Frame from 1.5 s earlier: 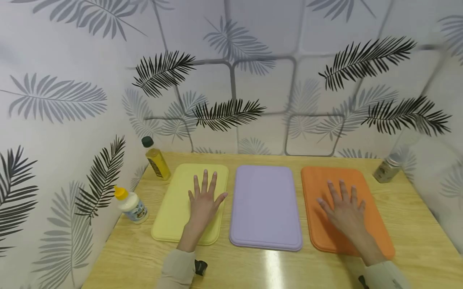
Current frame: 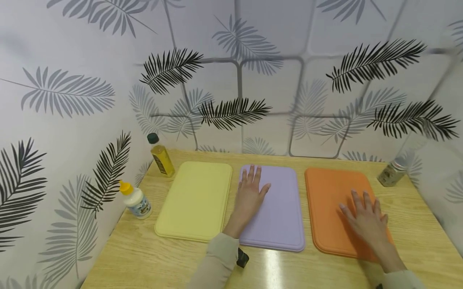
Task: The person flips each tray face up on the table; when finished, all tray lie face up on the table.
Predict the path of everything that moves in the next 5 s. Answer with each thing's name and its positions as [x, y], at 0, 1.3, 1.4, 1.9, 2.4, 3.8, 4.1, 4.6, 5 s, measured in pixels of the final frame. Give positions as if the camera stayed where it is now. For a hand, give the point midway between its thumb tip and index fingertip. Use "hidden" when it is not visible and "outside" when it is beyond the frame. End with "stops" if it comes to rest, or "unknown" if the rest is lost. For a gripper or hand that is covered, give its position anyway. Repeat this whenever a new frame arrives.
orange tray: [347, 211] [347, 211] [347, 211] [347, 211] [347, 211] [352, 211] [354, 209] [356, 209] [357, 207]
left hand: [263, 173] [307, 181] [310, 183] [319, 194] [319, 202] [315, 209] [314, 209] [319, 209] [328, 229]
right hand: [338, 192] [347, 195] [347, 195] [348, 196] [348, 198] [371, 194] [372, 190] [381, 186] [378, 177]

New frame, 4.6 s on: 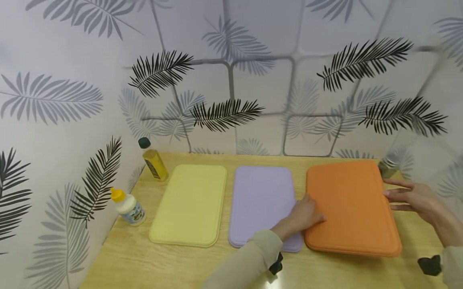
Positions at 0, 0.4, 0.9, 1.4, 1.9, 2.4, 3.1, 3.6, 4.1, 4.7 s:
orange tray: [350, 207] [351, 204] [352, 201] [347, 198] [343, 188] [336, 189] [334, 204] [330, 204] [334, 210] [346, 212]
left hand: [314, 208] [323, 228] [328, 231] [328, 229] [333, 213] [334, 207] [300, 199] [294, 199] [297, 196] [304, 197]
right hand: [373, 183] [370, 175] [367, 166] [356, 160] [339, 155] [330, 156] [348, 189] [350, 210] [351, 210] [369, 203]

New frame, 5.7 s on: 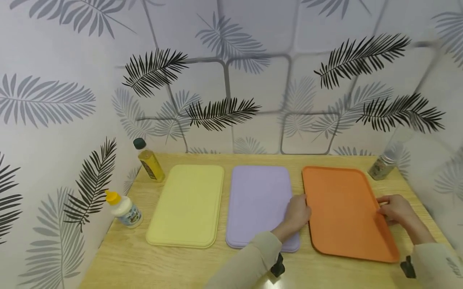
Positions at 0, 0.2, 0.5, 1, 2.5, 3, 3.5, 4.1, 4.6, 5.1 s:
purple tray: [262, 207] [262, 207] [262, 207] [262, 207] [262, 202] [261, 202] [268, 202] [270, 202] [270, 200] [269, 197]
left hand: [301, 198] [292, 193] [258, 189] [239, 197] [240, 194] [241, 194] [247, 212] [251, 228] [254, 230] [258, 228]

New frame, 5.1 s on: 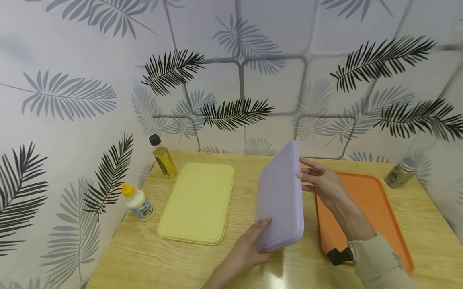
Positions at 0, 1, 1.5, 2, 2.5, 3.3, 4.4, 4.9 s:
purple tray: [280, 198] [276, 191] [272, 186] [264, 190] [259, 191] [268, 196] [273, 208] [277, 207]
left hand: [268, 229] [275, 219] [267, 211] [250, 201] [236, 197] [236, 191] [240, 190] [244, 191]
right hand: [293, 164] [282, 158] [284, 187] [280, 193] [281, 198] [293, 198] [302, 199] [304, 199]

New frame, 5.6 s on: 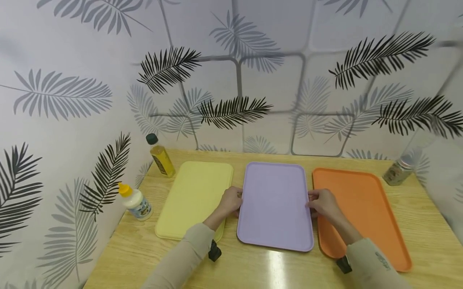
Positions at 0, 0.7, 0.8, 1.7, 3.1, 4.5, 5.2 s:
left hand: [242, 192] [242, 192] [241, 191] [185, 187] [183, 186] [184, 186] [187, 190]
right hand: [302, 196] [304, 195] [304, 193] [245, 190] [219, 196] [226, 188] [231, 181]

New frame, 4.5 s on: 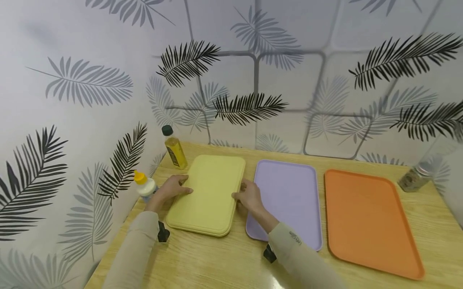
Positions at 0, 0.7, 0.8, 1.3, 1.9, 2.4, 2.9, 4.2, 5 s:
yellow tray: [208, 193] [212, 192] [213, 192] [218, 190] [220, 190] [220, 189] [220, 188] [222, 186] [224, 179]
left hand: [195, 179] [198, 183] [198, 186] [199, 207] [200, 211] [201, 213] [203, 215] [210, 219] [215, 207]
right hand: [237, 184] [242, 177] [243, 177] [247, 174] [248, 173] [247, 170] [245, 165] [237, 153] [233, 149]

